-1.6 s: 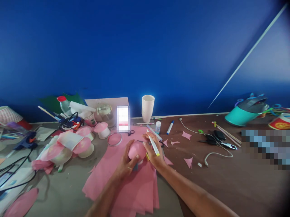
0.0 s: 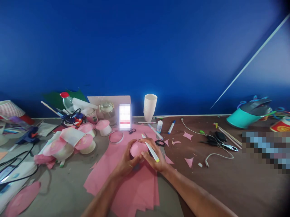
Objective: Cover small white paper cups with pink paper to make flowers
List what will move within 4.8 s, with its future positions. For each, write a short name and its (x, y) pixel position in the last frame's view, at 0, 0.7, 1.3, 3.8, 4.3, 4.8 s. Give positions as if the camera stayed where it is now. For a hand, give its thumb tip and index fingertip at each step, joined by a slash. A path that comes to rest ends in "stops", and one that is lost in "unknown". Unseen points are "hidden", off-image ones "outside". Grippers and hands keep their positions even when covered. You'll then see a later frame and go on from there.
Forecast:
white marker with yellow end: (151, 150) (151, 151) (151, 152) (159, 158) stops
right hand: (143, 151)/(139, 141) (143, 154)/(140, 142) (143, 154)/(140, 142) (149, 152)/(142, 156) (150, 151)/(142, 154) (149, 151)/(142, 154)

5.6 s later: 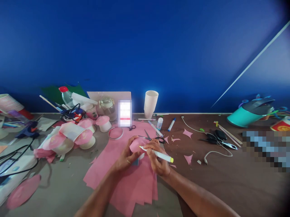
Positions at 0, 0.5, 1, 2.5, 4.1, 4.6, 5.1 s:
white marker with yellow end: (159, 155) (158, 155) (159, 155) (159, 153) (162, 158) (159, 170) (159, 169)
right hand: (149, 148)/(142, 151) (148, 149)/(141, 152) (149, 149)/(142, 152) (150, 146)/(143, 150) (152, 154)/(148, 150) (152, 165)/(145, 159) (152, 167)/(144, 159)

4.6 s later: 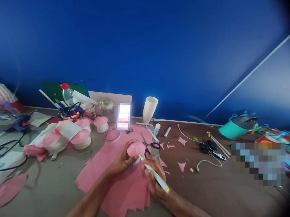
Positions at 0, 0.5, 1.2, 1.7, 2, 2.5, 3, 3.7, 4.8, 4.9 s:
white marker with yellow end: (155, 175) (154, 174) (153, 174) (150, 173) (154, 174) (152, 174) (151, 174) (149, 175) (153, 174) (153, 174)
right hand: (148, 170)/(142, 163) (148, 172)/(141, 162) (146, 170)/(139, 162) (144, 168)/(137, 163) (146, 170)/(140, 165) (145, 168)/(139, 164) (144, 168)/(138, 163) (142, 168)/(136, 164) (147, 166)/(141, 162) (146, 166)/(141, 162)

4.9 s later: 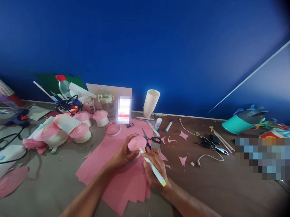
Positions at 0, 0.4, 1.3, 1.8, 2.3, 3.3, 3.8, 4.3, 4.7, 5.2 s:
white marker with yellow end: (154, 169) (154, 170) (157, 165) (156, 171) (154, 170) (158, 155) (158, 156) stops
left hand: (139, 150)/(136, 136) (139, 150)/(137, 136) (140, 150)/(136, 136) (139, 151)/(136, 136) (139, 150)/(136, 136) (141, 151)/(136, 132) (141, 152)/(136, 134) (140, 152)/(133, 134) (138, 149)/(131, 132) (137, 147)/(129, 131)
right hand: (147, 161)/(141, 157) (147, 162)/(141, 158) (151, 160)/(148, 150) (148, 165)/(142, 160) (146, 163)/(141, 159) (151, 153)/(153, 140) (152, 153)/(152, 141) (150, 155)/(150, 143) stops

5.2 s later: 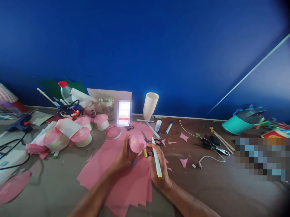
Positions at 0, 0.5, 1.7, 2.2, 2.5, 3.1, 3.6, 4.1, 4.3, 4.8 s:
white paper cup with pink paper top: (137, 144) hidden (135, 145) (133, 144) (131, 142) (130, 141) (129, 140) stops
white marker with yellow end: (157, 160) (156, 160) (157, 161) (149, 160) (144, 159) (139, 166) (136, 169) stops
black-handled scissors: (150, 142) (150, 142) (150, 142) (150, 142) (150, 142) (150, 142) (149, 144) (151, 146) (152, 147) (157, 146)
right hand: (152, 157)/(151, 145) (151, 158)/(149, 146) (149, 159)/(149, 146) (146, 159)/(142, 146) (148, 162)/(140, 147) (145, 163)/(135, 151) (153, 145)/(152, 139) (153, 149)/(153, 145) (155, 151)/(155, 147) (157, 150)/(153, 141)

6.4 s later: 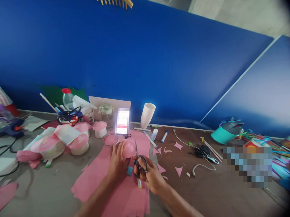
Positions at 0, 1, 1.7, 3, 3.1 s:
right hand: (140, 155)/(134, 160) (140, 154)/(134, 159) (139, 156)/(134, 160) (135, 158)/(134, 162) (134, 159)/(134, 162)

